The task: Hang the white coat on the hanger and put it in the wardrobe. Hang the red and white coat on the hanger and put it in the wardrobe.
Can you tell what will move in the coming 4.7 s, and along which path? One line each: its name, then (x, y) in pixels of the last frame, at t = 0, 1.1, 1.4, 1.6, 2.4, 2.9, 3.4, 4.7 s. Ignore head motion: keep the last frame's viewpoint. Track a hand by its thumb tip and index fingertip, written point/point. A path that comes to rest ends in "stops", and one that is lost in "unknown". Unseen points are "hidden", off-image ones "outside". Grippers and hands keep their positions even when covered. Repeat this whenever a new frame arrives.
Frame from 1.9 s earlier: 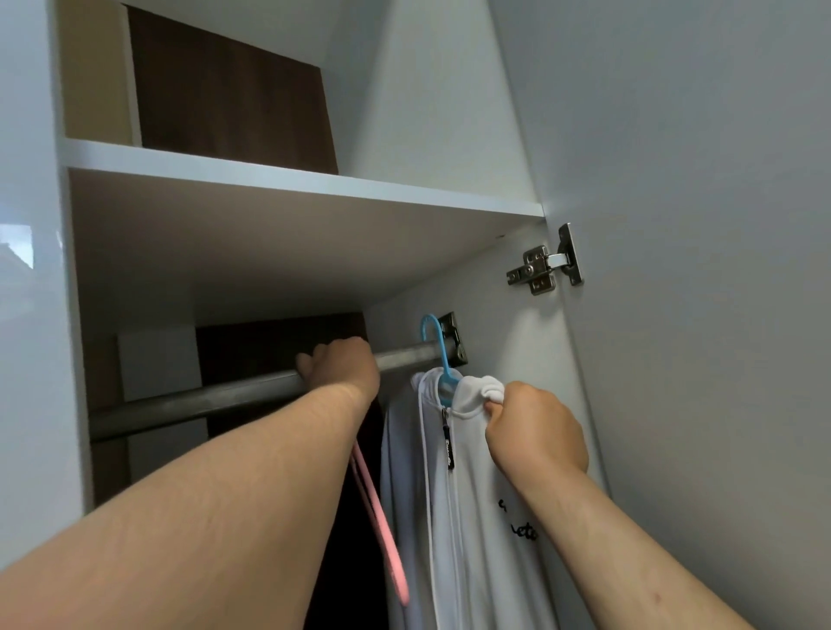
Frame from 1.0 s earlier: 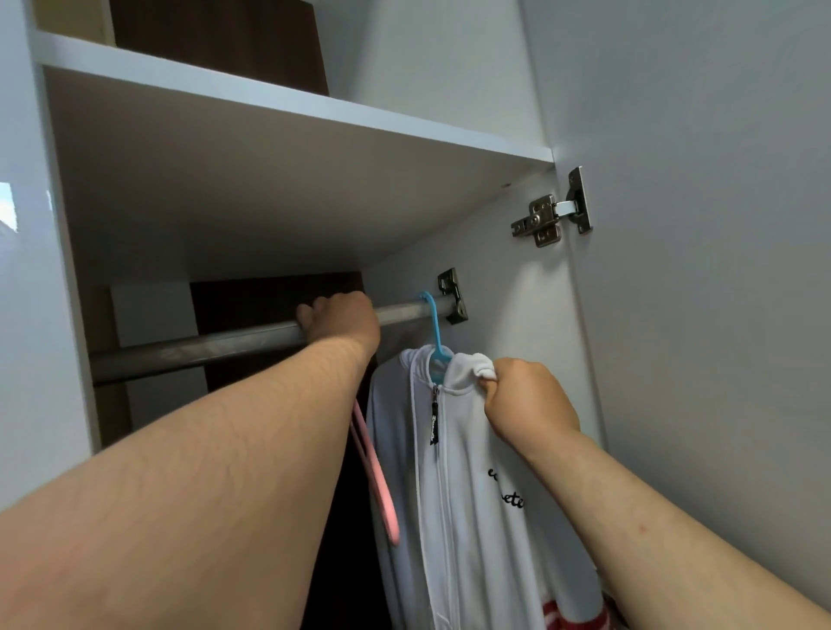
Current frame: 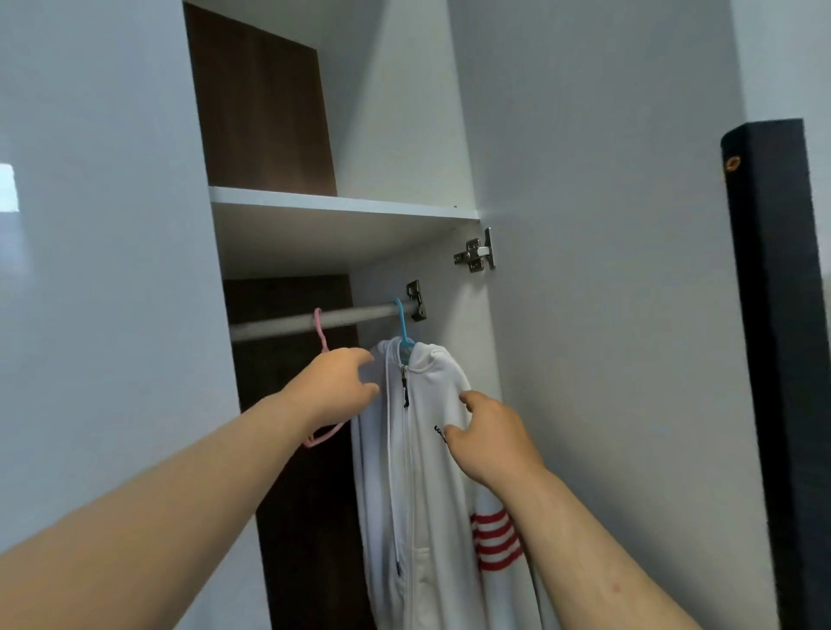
left hand: (373, 384)/(368, 350) outside unknown
right hand: (454, 423)/(462, 401) outside outside unknown

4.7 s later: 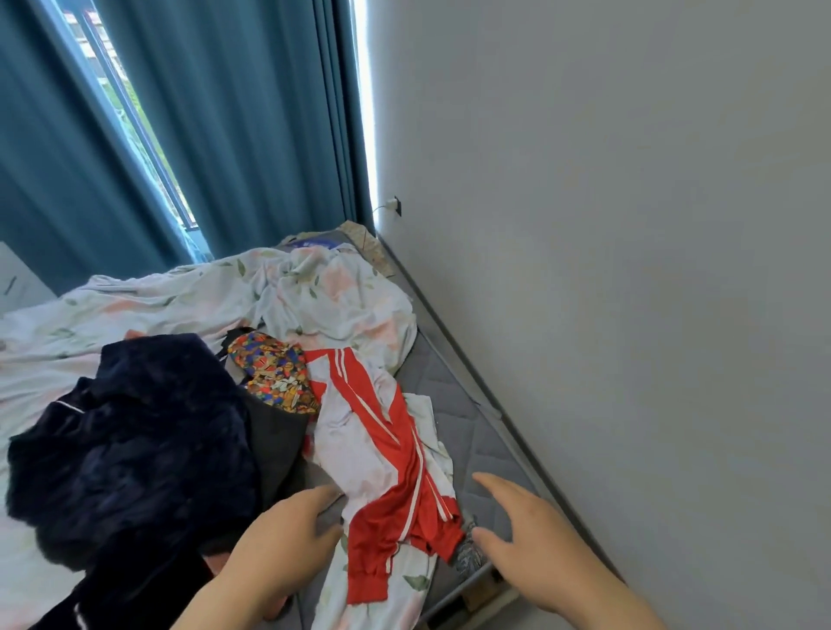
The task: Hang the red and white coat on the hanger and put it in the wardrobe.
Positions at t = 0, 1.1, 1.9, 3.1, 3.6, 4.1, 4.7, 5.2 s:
red and white track jacket: (374, 461) (374, 461) (398, 471) (396, 387) (375, 211) (434, 87) (545, 31) (510, 63)
left hand: (341, 513)/(341, 500) (361, 459)/(337, 451) (390, 449)/(383, 446) (373, 391)/(330, 362) unknown
right hand: (468, 524)/(469, 462) (400, 438)/(398, 417) (436, 509)/(431, 511) (402, 364)/(382, 355) (360, 196)/(331, 160) outside outside outside

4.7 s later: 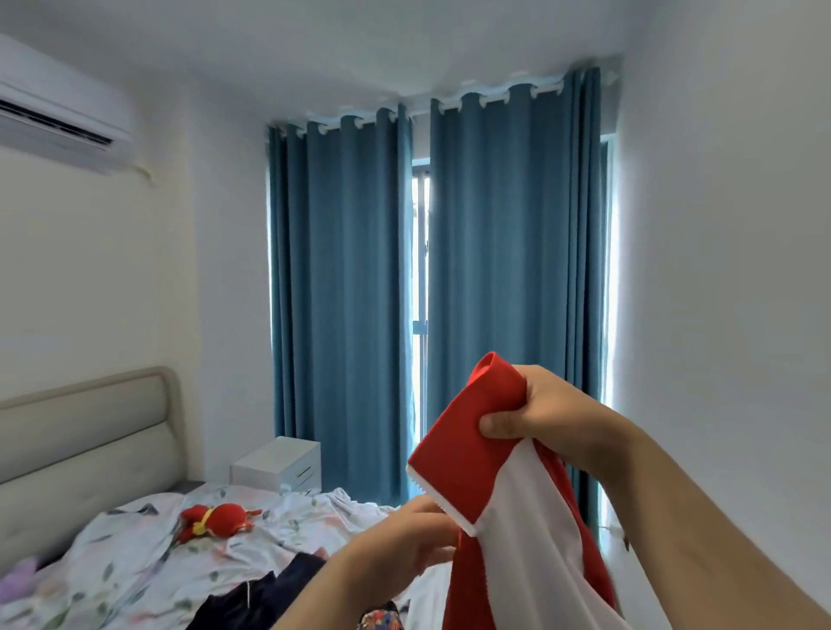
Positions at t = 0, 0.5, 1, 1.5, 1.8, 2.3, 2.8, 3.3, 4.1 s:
red and white track jacket: (513, 520) (474, 533) (277, 561) outside outside outside outside outside outside
left hand: (466, 546)/(496, 526) (360, 565)/(364, 553) (170, 451)/(169, 448) outside outside outside outside outside outside
right hand: (478, 430)/(471, 414) (480, 357)/(472, 369) (249, 419)/(259, 407) outside outside outside outside outside outside

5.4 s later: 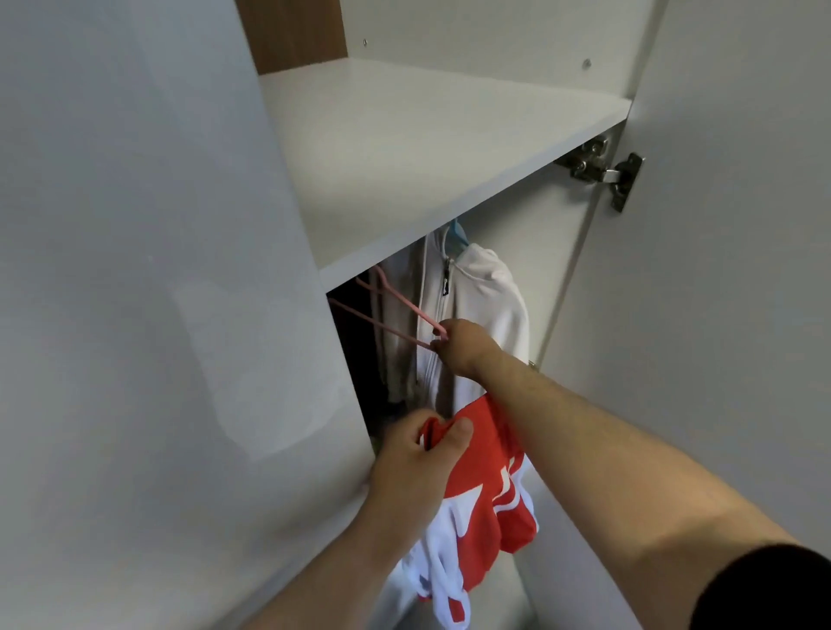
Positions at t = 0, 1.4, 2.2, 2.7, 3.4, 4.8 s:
red and white track jacket: (467, 507) outside hidden hidden hidden outside
pink plastic hanger: (387, 305) (671, 469) hidden hidden hidden hidden
left hand: (463, 414)/(448, 447) outside unknown
right hand: (434, 344)/(438, 345) outside unknown

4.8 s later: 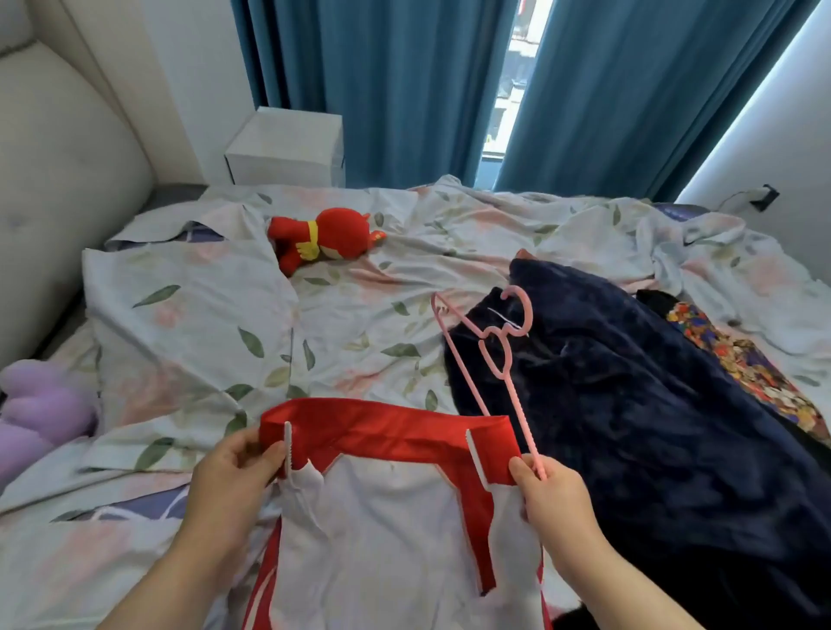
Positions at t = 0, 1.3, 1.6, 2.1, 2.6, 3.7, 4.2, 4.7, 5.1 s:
red and white track jacket: (396, 526) (390, 543) (392, 549) (402, 544) (398, 555) (395, 621) outside stops
pink plastic hanger: (491, 360) (402, 472) (421, 489) stops
left hand: (284, 447)/(290, 431) (397, 521)/(381, 477) (389, 532)/(372, 517) (382, 530)/(373, 522) (406, 538)/(392, 502) outside/(347, 612) outside/(349, 611) outside outside
right hand: (516, 465)/(515, 489) (457, 472)/(460, 487) (471, 484)/(494, 474) (527, 460)/(512, 462) (466, 498)/(453, 490) outside/(426, 629) outside outside outside

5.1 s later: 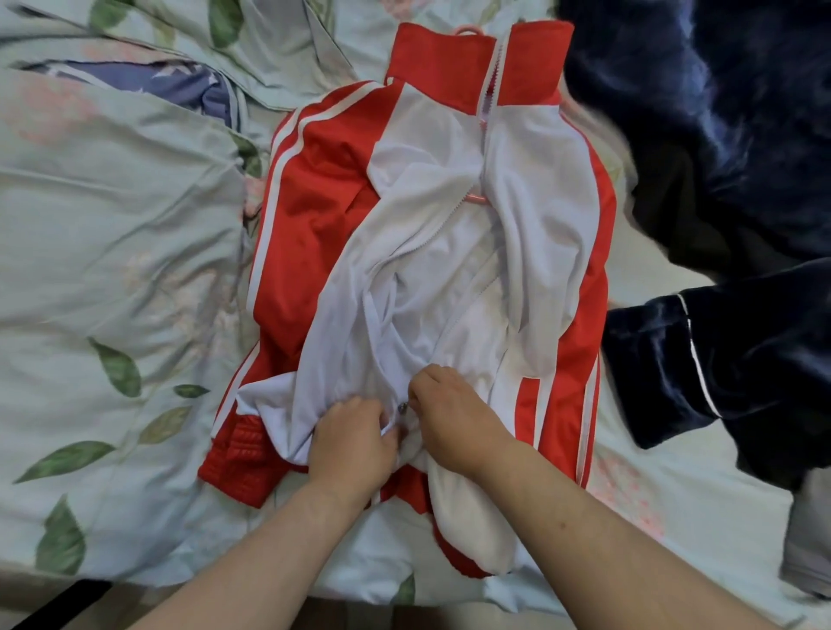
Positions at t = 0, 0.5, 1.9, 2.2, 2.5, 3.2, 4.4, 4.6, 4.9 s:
red and white track jacket: (422, 292) (417, 300) (432, 289) (433, 278) (434, 262) (435, 239) (428, 224) (426, 219) (430, 211)
pink plastic hanger: (479, 162) (479, 162) (479, 162) (479, 162) (479, 162) (479, 162) (464, 89) stops
left hand: (401, 417)/(384, 431) (399, 446)/(381, 455) (478, 247)/(407, 197) (460, 284)/(401, 233) (457, 290)/(401, 232) (455, 297)/(404, 231) (460, 276)/(406, 224) (462, 268)/(405, 220) (459, 254)/(410, 221)
right hand: (437, 412)/(423, 410) (466, 335)/(457, 334) (506, 245)/(505, 248) (506, 230)/(501, 231) (525, 188)/(511, 187) (542, 86)/(529, 81) (467, 78)/(476, 108) (464, 67)/(473, 98) (472, 81)/(471, 91)

